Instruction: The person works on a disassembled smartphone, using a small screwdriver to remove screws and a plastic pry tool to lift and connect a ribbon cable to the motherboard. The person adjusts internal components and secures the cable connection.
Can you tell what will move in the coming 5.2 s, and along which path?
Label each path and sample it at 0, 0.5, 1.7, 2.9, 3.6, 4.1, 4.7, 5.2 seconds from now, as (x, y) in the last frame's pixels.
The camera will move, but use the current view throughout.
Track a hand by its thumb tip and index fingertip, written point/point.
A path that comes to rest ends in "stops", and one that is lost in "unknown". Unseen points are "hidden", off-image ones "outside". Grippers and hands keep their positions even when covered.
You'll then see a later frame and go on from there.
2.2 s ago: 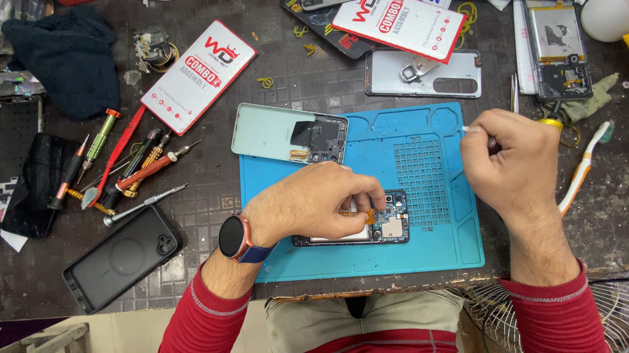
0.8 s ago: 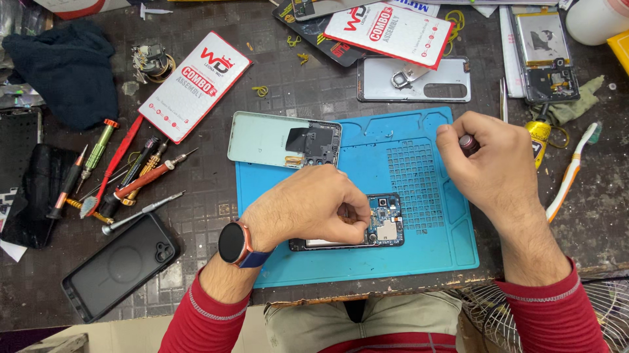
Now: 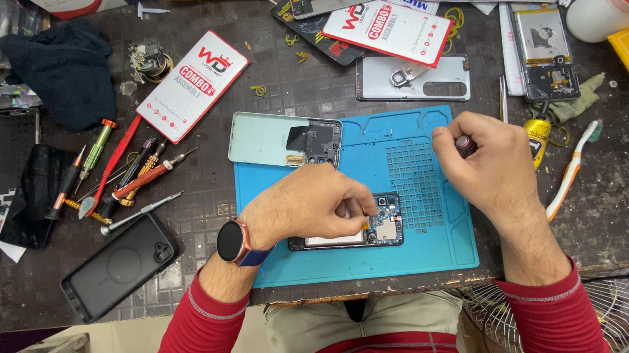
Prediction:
wide orange ribbon cable: (365, 225) (361, 226) (348, 229) stops
left hand: (359, 220)/(368, 215) (355, 222)/(360, 212) (344, 222)/(351, 207) stops
right hand: (438, 132)/(451, 142) (431, 138)/(449, 147) (359, 238)/(363, 230) (358, 235)/(364, 227) (361, 236)/(373, 229) (362, 236)/(369, 227) (367, 245)/(364, 225) (367, 242)/(365, 225)

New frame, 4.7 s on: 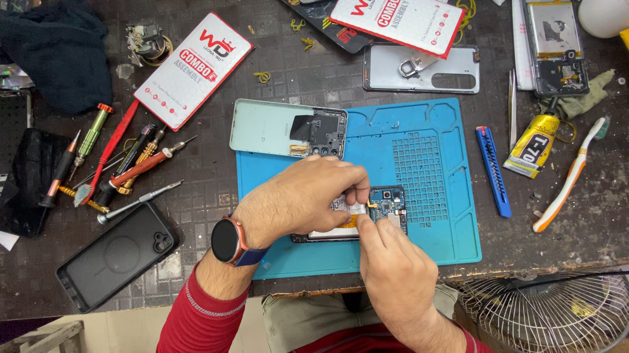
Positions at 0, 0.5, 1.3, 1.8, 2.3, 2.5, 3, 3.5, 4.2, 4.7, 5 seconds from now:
pink precision screwdriver: hidden hidden hidden hidden hidden hidden (524, 56) (523, 64) stops
left hand: (347, 216)/(355, 199) (346, 216)/(356, 199) (345, 217)/(355, 200) (348, 219)/(355, 201) (346, 219)/(355, 203) (350, 225)/(355, 204) (356, 233)/(356, 202) (354, 226)/(357, 199) (346, 213)/(360, 189) (349, 215)/(366, 205) (349, 218)/(367, 208)
right hand: (367, 237)/(365, 218) (367, 235)/(366, 217) (368, 225)/(369, 218) (366, 230)/(366, 217) (363, 232)/(363, 223) (367, 242)/(366, 234) (516, 40)/(514, 39) (511, 51)/(506, 54) (503, 53)/(499, 56) (494, 53)/(493, 57) (500, 56)/(503, 62)

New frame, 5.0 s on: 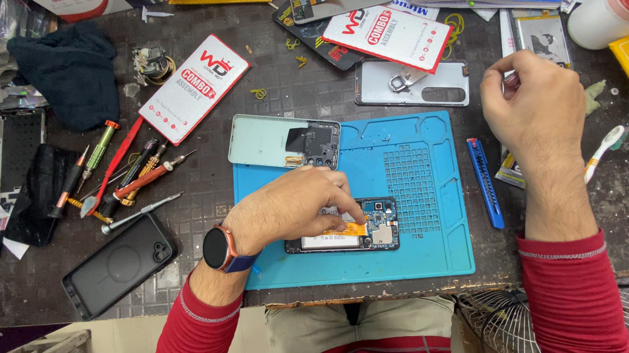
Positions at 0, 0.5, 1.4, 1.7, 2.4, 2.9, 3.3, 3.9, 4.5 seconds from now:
pink precision screwdriver: (511, 82) (570, 52) (493, 91) stops
blue utility knife: (486, 183) (486, 183) (486, 183) (523, 165) (532, 148) stops
yellow T-7000 glue tube: (509, 171) (509, 171) (509, 171) (548, 177) (582, 152) stops
white and orange toothbrush: (592, 168) (573, 191) (551, 218) (557, 215) (604, 198) stops
metal tweezers: (502, 124) (502, 124) (502, 124) (504, 100) (515, 113) (524, 124) stops
left hand: (345, 234)/(363, 224) (345, 234)/(362, 224) (344, 230)/(362, 222) (347, 232)/(362, 224) (346, 233)/(362, 223) (345, 231)/(348, 215) (343, 235)/(368, 217) (344, 235)/(371, 222) (345, 235)/(366, 223)
right hand: (493, 74)/(497, 80) (564, 71)/(570, 38) (478, 180)/(517, 155) (504, 158)/(530, 137) (457, 98)/(473, 100) (410, 129)/(426, 131) (402, 133)/(417, 134) stops

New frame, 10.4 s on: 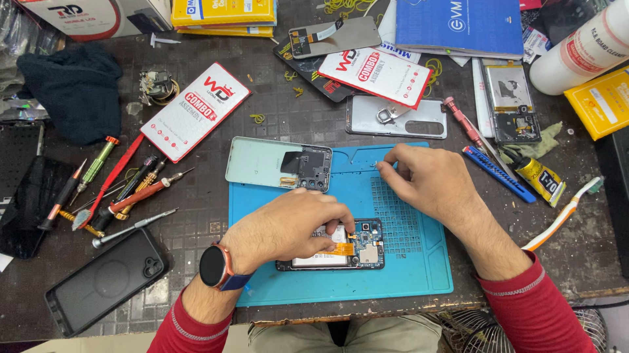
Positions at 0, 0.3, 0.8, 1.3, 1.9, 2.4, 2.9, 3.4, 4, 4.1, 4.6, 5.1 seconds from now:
wide orange ribbon cable: (341, 249) (343, 248) (341, 250) (341, 251) (344, 248) (340, 241) (324, 231) (316, 232) (325, 241) (326, 242) (333, 249) (333, 249)
left hand: (332, 249)/(348, 231) (332, 249)/(347, 233) (331, 251)/(346, 231) (331, 243)/(343, 231) (335, 249)/(345, 235) (338, 246)/(344, 238) (340, 247)/(341, 243) (337, 245)/(340, 240) (338, 244)/(339, 237) (340, 247)/(339, 241) (339, 245)/(341, 238) (342, 237)/(342, 231)
right hand: (380, 169)/(390, 167) (381, 168)/(392, 166) (382, 168)/(392, 166) (384, 164)/(388, 157) (379, 171)/(380, 160) (383, 166)/(388, 160) (392, 161)/(397, 155) (394, 156)/(399, 152) (393, 156)/(399, 150) (392, 156)/(399, 150) (390, 156)/(394, 145) (392, 154)/(388, 141)

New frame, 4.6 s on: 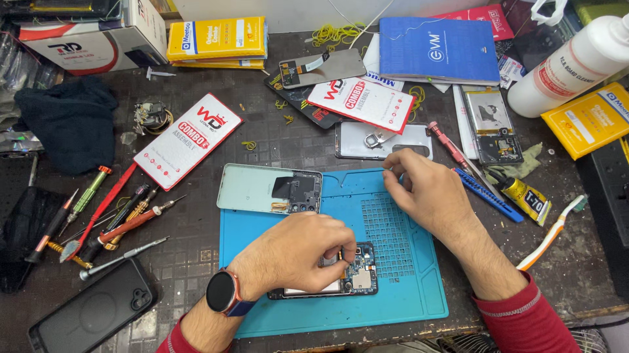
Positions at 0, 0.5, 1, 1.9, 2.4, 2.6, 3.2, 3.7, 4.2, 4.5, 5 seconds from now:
wide orange ribbon cable: (335, 263) (335, 263) (335, 263) (335, 263) (335, 263) (335, 263) (335, 263) (324, 275) stops
left hand: (339, 269)/(341, 261) (342, 260)/(342, 254) (342, 255)/(343, 249) (345, 263)/(339, 248) (346, 266)/(340, 249) (345, 266)/(340, 248) (344, 259)/(340, 250) (319, 264)/(330, 239) (310, 284)/(335, 241) (311, 281)/(334, 242) (303, 275)/(343, 278)

